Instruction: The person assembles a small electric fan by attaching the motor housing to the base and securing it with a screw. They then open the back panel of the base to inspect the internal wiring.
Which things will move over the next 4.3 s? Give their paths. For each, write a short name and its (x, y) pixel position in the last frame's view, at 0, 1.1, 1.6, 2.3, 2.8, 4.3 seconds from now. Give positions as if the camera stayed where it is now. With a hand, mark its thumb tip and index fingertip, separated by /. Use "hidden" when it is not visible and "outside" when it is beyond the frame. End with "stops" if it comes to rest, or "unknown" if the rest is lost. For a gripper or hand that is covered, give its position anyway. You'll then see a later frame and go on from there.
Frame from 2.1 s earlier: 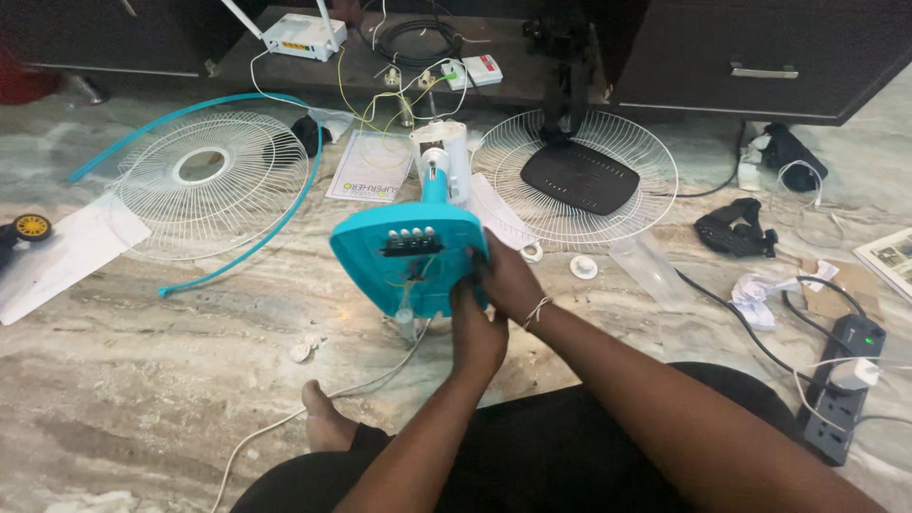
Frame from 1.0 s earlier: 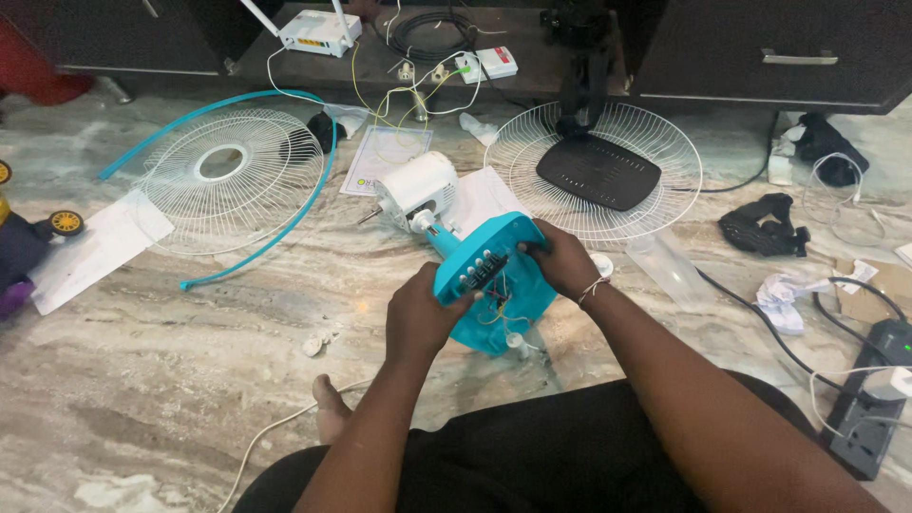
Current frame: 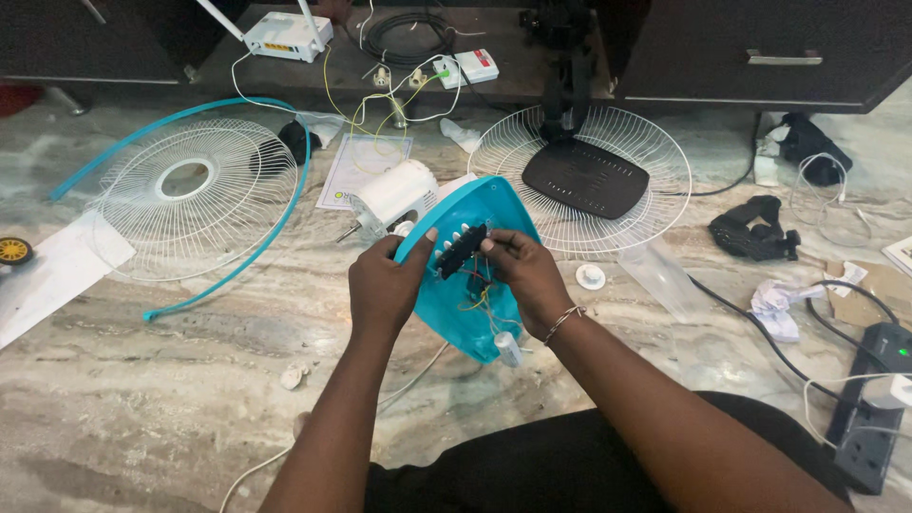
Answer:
teal fan base with white motor housing: (465, 259) (462, 244) (464, 236) (457, 239) (453, 237) (452, 233)
left hand: (435, 234)/(417, 261) (453, 266)/(410, 213) (445, 251)/(424, 210) (449, 242)/(424, 204) (429, 231)/(403, 201) (431, 230)/(403, 198)
right hand: (483, 244)/(482, 239) (488, 218)/(493, 210) (474, 259)/(470, 221) (456, 255)/(452, 227) (530, 210)/(528, 199) (534, 316)/(535, 308)

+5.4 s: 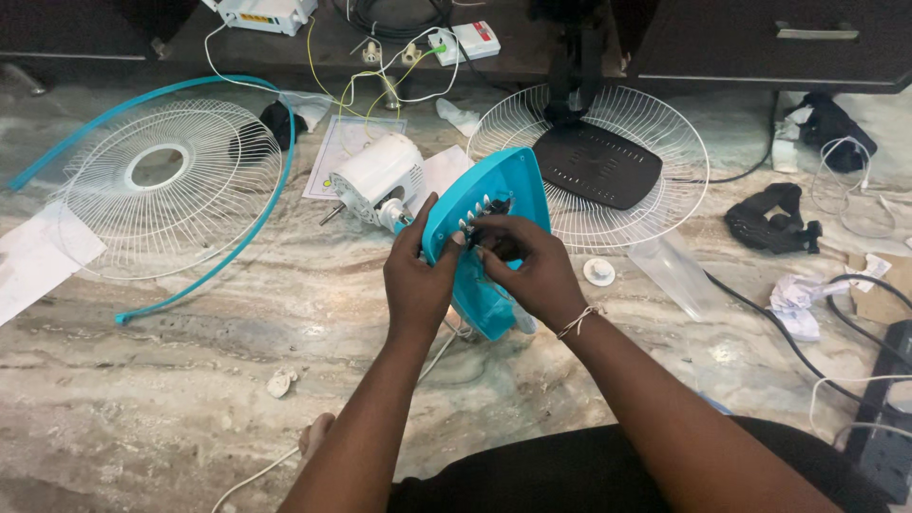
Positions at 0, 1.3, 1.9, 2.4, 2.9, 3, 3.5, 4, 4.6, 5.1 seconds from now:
left hand: (461, 237)/(433, 194) (440, 239)/(432, 211) (449, 241)/(436, 212) (461, 250)/(440, 207) (461, 250)/(439, 205) (460, 248)/(439, 205) (456, 245)/(432, 201) (455, 243)/(430, 200) (449, 238)/(420, 194) (445, 236)/(420, 197)
right hand: (481, 256)/(478, 230) (484, 258)/(477, 221) (485, 248)/(472, 230) (484, 242)/(471, 224) (483, 241)/(468, 224) (481, 244)/(467, 223) (498, 225)/(493, 214) (499, 236)/(494, 230) (552, 345)/(547, 336) (559, 412)/(543, 405)

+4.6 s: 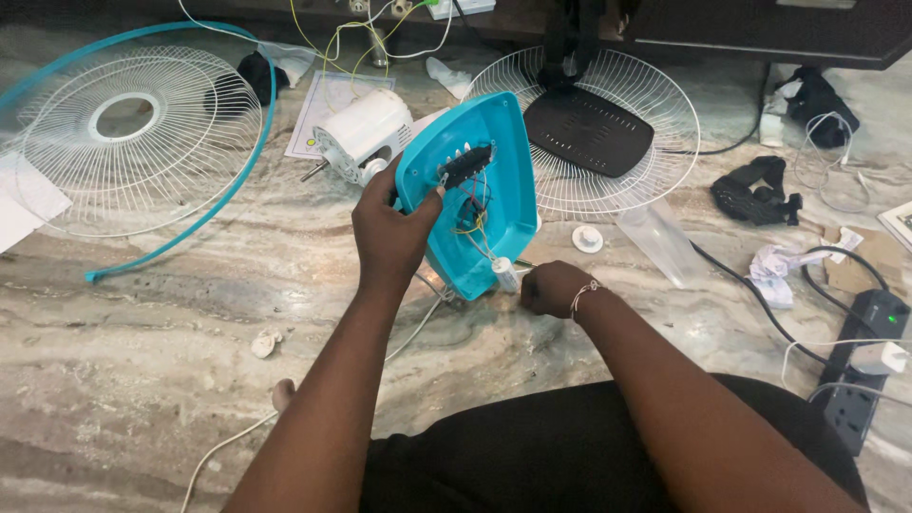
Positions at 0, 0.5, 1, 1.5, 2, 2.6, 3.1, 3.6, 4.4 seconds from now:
right hand: (534, 310)/(530, 301) (539, 374)/(525, 367) (497, 346)/(495, 345) (475, 353)/(476, 349) (472, 301)/(469, 298) (492, 179)/(487, 171) (456, 189)/(452, 185) (456, 193)/(452, 190) (448, 349)/(447, 347)

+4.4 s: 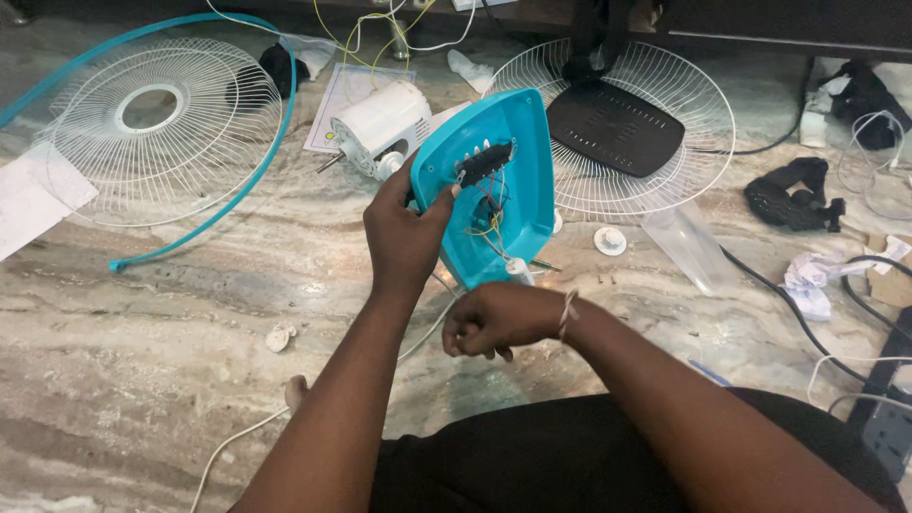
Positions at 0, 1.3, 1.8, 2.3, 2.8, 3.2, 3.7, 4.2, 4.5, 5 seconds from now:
small metal screw: hidden hidden (495, 181) (464, 188) stops
right hand: (465, 350)/(464, 348) (536, 301)/(538, 301) (506, 192)/(501, 184) (473, 193)/(472, 186) (473, 198)/(483, 179) (471, 199)/(478, 178) (472, 197)/(479, 179) (469, 199)/(476, 181) (467, 199)/(476, 189) (466, 197)/(468, 191)

